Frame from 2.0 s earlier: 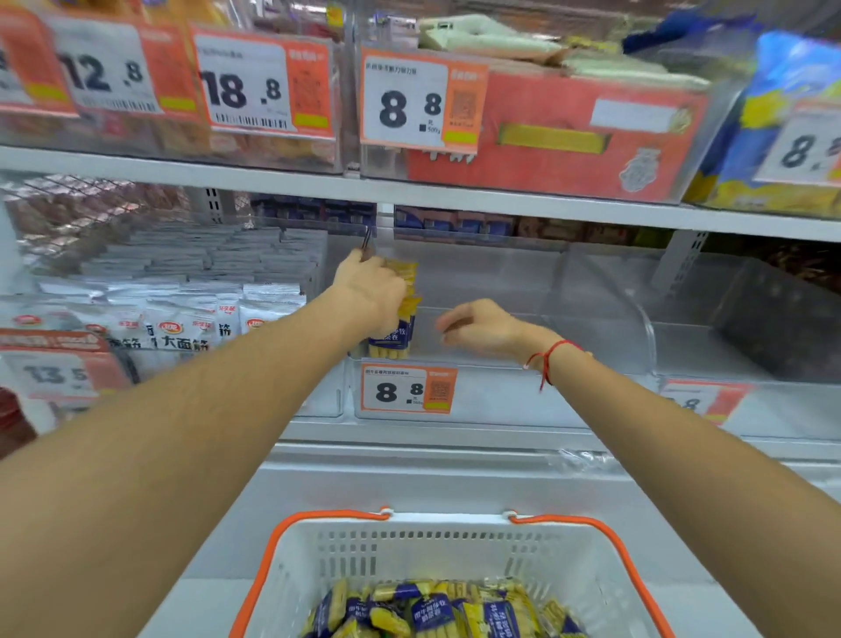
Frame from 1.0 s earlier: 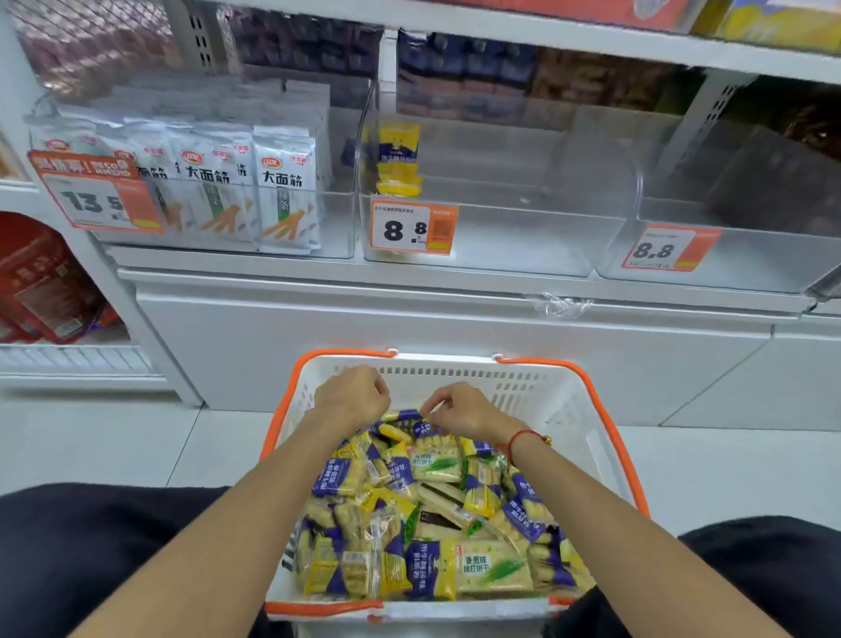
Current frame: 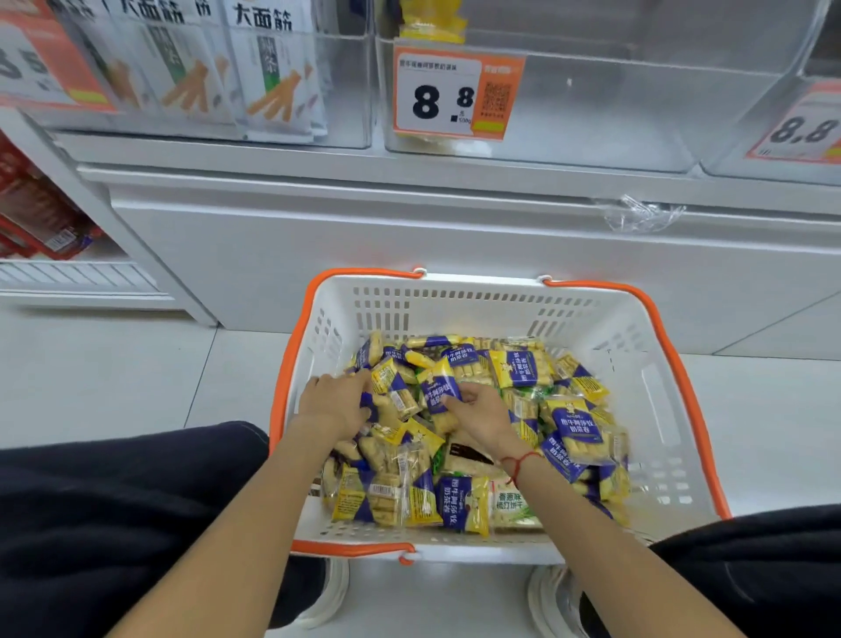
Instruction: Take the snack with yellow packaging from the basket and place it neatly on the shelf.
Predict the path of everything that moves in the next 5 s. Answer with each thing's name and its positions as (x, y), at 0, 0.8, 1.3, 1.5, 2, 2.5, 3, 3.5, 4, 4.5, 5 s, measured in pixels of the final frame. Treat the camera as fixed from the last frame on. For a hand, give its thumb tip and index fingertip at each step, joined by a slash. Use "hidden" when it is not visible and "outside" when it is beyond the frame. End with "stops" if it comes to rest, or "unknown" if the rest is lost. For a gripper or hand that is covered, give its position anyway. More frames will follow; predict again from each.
yellow and blue snack packet: (440, 392) (453, 382) (435, 392) (443, 389) (426, 361) (437, 159) outside hidden hidden hidden hidden
yellow and blue snack packet: (367, 408) (421, 387) hidden hidden hidden hidden hidden hidden hidden hidden hidden
yellow and blue snack packet: (576, 429) (576, 429) (568, 419) (558, 417) (468, 339) (476, 187) outside outside outside outside outside
left hand: (365, 400)/(367, 382) (418, 346)/(442, 361) (430, 371)/(441, 383) (434, 374)/(445, 378) (417, 332)/(449, 345) (480, 165)/(484, 176) outside outside outside outside outside
right hand: (442, 393)/(445, 394) (461, 375)/(460, 367) (572, 389)/(576, 400) (559, 432)/(580, 414) (466, 345)/(454, 325) (480, 178)/(454, 165) outside outside (493, 7)/outside (486, 18)/(496, 17) (485, 39)/(499, 9)

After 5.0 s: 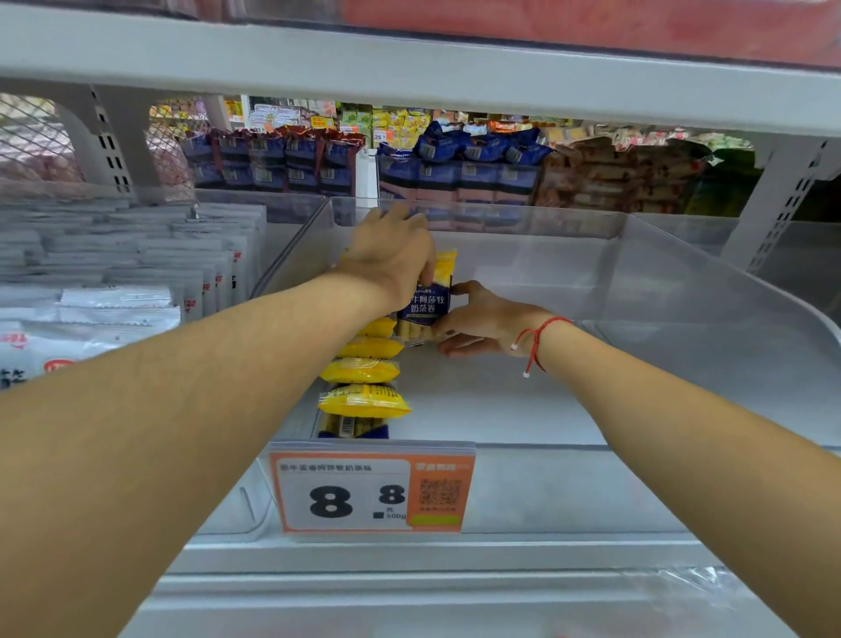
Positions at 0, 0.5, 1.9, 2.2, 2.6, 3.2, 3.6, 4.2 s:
left hand: (411, 271)/(432, 270) (399, 264)/(450, 240) outside outside outside outside outside outside
right hand: (432, 333)/(446, 299) (476, 317)/(480, 307) outside outside outside unknown

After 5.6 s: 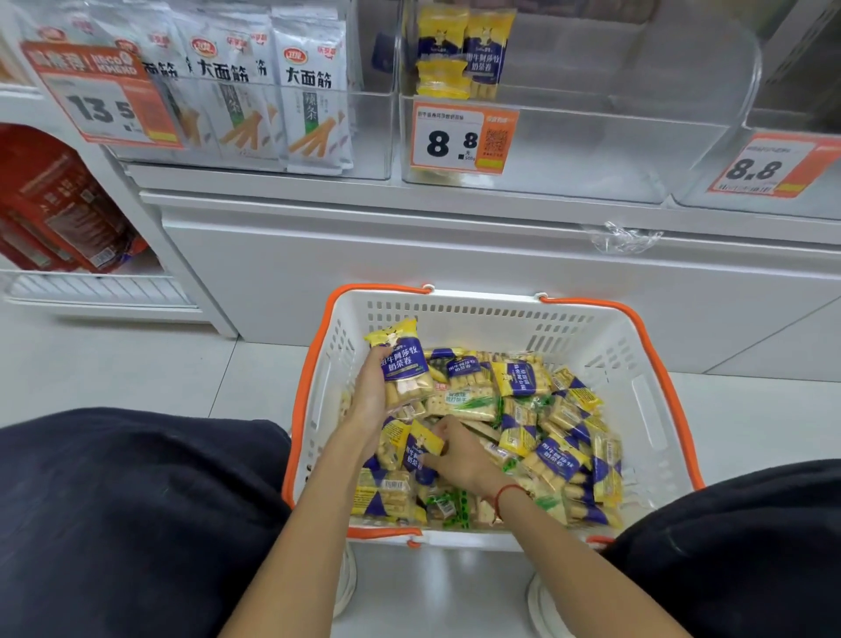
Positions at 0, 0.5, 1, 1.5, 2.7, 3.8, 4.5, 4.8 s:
yellow and blue snack packet: (420, 451) (449, 367) (426, 372) (437, 383) (468, 413) (585, 5) outside (508, 14)
yellow and blue snack packet: (553, 462) (553, 462) (553, 462) (556, 460) (457, 362) outside (500, 57) (493, 79)
left hand: (391, 349)/(408, 356) (413, 347)/(435, 350) (404, 349)/(430, 356) (417, 364)/(439, 369) (426, 331)/(476, 344) outside/(566, 22) (500, 46)/(474, 21) (490, 65)/(488, 1)
right hand: (420, 455)/(432, 434) (446, 342)/(456, 324) (475, 331)/(454, 327) (544, 443)/(572, 447) (448, 336)/(491, 320) outside/(547, 14) (504, 52)/(496, 20) (494, 82)/(493, 49)

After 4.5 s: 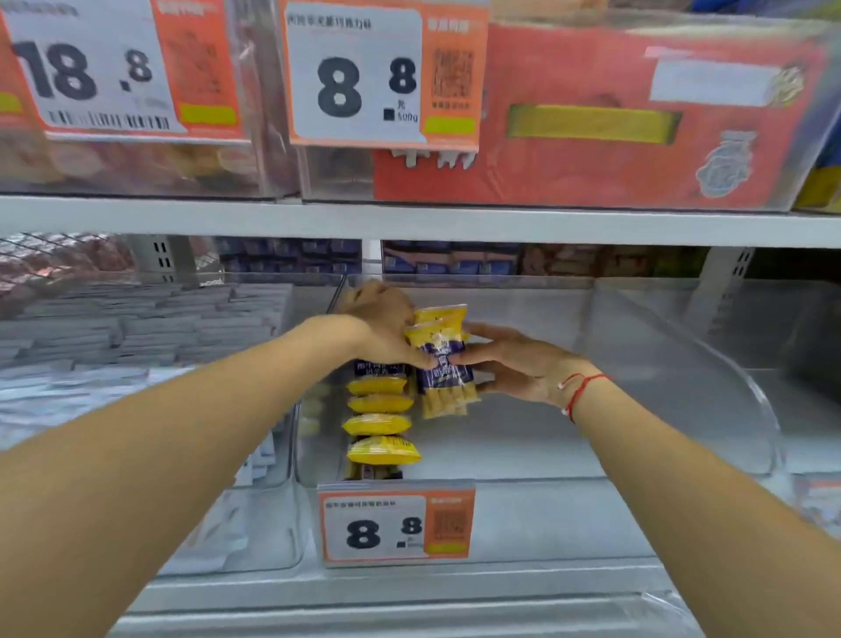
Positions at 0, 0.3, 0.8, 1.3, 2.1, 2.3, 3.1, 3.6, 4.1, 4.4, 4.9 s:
yellow and blue snack packet: (442, 321) (441, 343) (439, 346) (437, 343) hidden hidden hidden hidden hidden hidden hidden
yellow and blue snack packet: (443, 370) (439, 387) (437, 390) (434, 389) (434, 375) stops
row of yellow snack packets: (380, 412) (380, 412) (380, 412) (380, 412) (375, 392) (374, 397) (375, 398) (387, 364) (387, 353) (378, 337) (378, 337)
yellow and blue snack packet: (374, 471) (374, 471) (374, 471) (374, 471) (374, 471) (374, 471) (374, 463) (373, 416) (368, 415) (370, 419) (370, 404)
left hand: (441, 359)/(412, 329) (434, 373)/(423, 312) (433, 387)/(437, 324) (439, 363)/(437, 338) (370, 351)/(386, 336) (371, 358)/(382, 348) (369, 362)/(384, 374) (366, 389)/(383, 360) (353, 369)/(368, 367) (353, 401)/(381, 387) outside
right hand: (447, 362)/(434, 332) (441, 388)/(436, 351) (441, 414)/(435, 368) (441, 409)/(436, 350) (415, 441)/(417, 435) (407, 487)/(404, 464) (371, 454)/(386, 471) (383, 416)/(386, 427) (395, 425)/(388, 430) (447, 406)/(439, 400) outside

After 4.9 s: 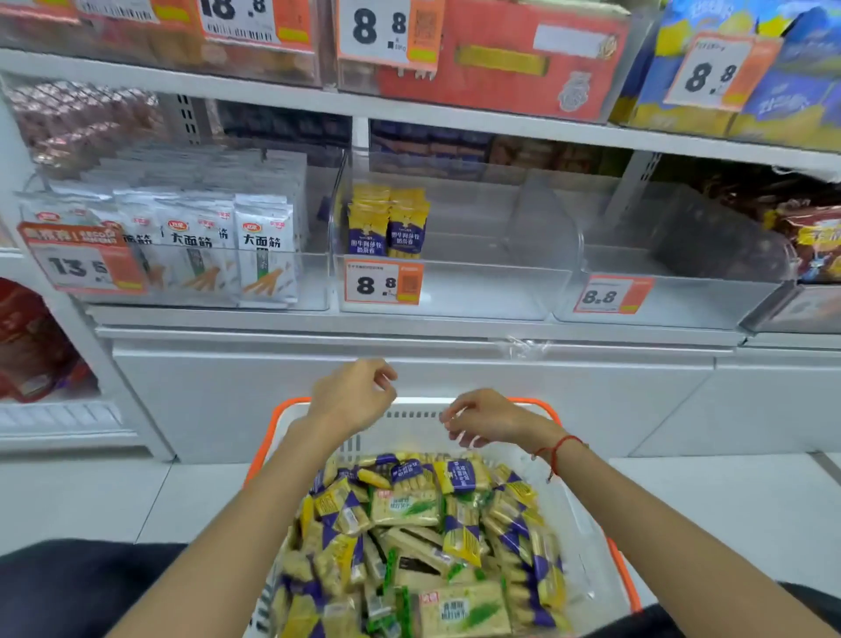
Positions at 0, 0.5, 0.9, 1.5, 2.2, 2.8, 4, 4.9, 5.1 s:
yellow and blue snack packet: hidden (350, 561) (344, 556) (370, 470) (364, 463) (337, 494) hidden hidden hidden
yellow and blue snack packet: (461, 530) (461, 530) (452, 541) (425, 461) (407, 462) (356, 499) (352, 483) (344, 506) hidden
yellow and blue snack packet: hidden hidden hidden hidden hidden hidden (388, 528) (362, 468) (351, 486)
left hand: (387, 383)/(397, 379) (343, 578)/(338, 525) (361, 556)/(327, 526) (369, 458)/(366, 457) (365, 443)/(368, 447) (353, 475)/(351, 488) (358, 478)/(344, 472) (334, 482)/(358, 477) (319, 476)/(355, 469)
right hand: (446, 425)/(443, 428) (448, 578)/(451, 523) (462, 569)/(451, 520) (437, 464)/(433, 463) (410, 448)/(417, 428) (365, 473)/(368, 470) (393, 514)/(392, 514) (371, 479)/(385, 487) (357, 491)/(368, 464)

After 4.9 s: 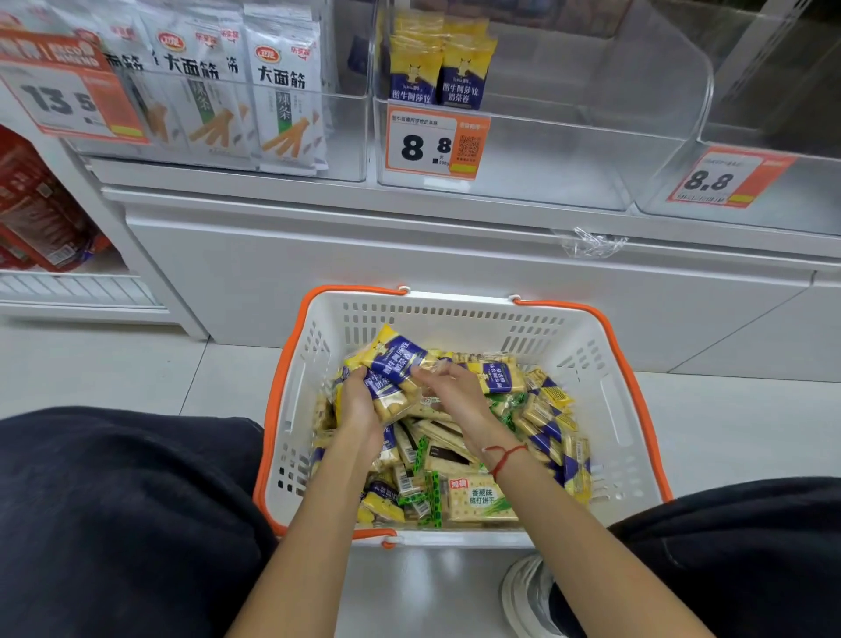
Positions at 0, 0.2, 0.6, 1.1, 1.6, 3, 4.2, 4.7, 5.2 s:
yellow and blue snack packet: (399, 358) (387, 375) (391, 382) (402, 392) hidden hidden hidden hidden hidden
yellow and blue snack packet: (497, 376) (497, 376) (497, 376) (487, 384) (417, 359) (451, 54) (416, 97) (417, 96) (424, 51)
left hand: (369, 369)/(394, 366) (354, 362)/(391, 359) (388, 374)/(400, 370) (399, 387)/(409, 385) (395, 370)/(426, 365) (449, 81)/(427, 8) (391, 97)/(387, 57) (390, 86)/(394, 55) (416, 58)/(424, 47)
right hand: (409, 369)/(423, 379) (394, 380)/(406, 354) (461, 360)/(449, 350) (495, 388)/(497, 373) (419, 351)/(421, 361) (440, 95)/(451, 61) (423, 134)/(432, 129) (421, 125)/(433, 128) (470, 104)/(467, 83)

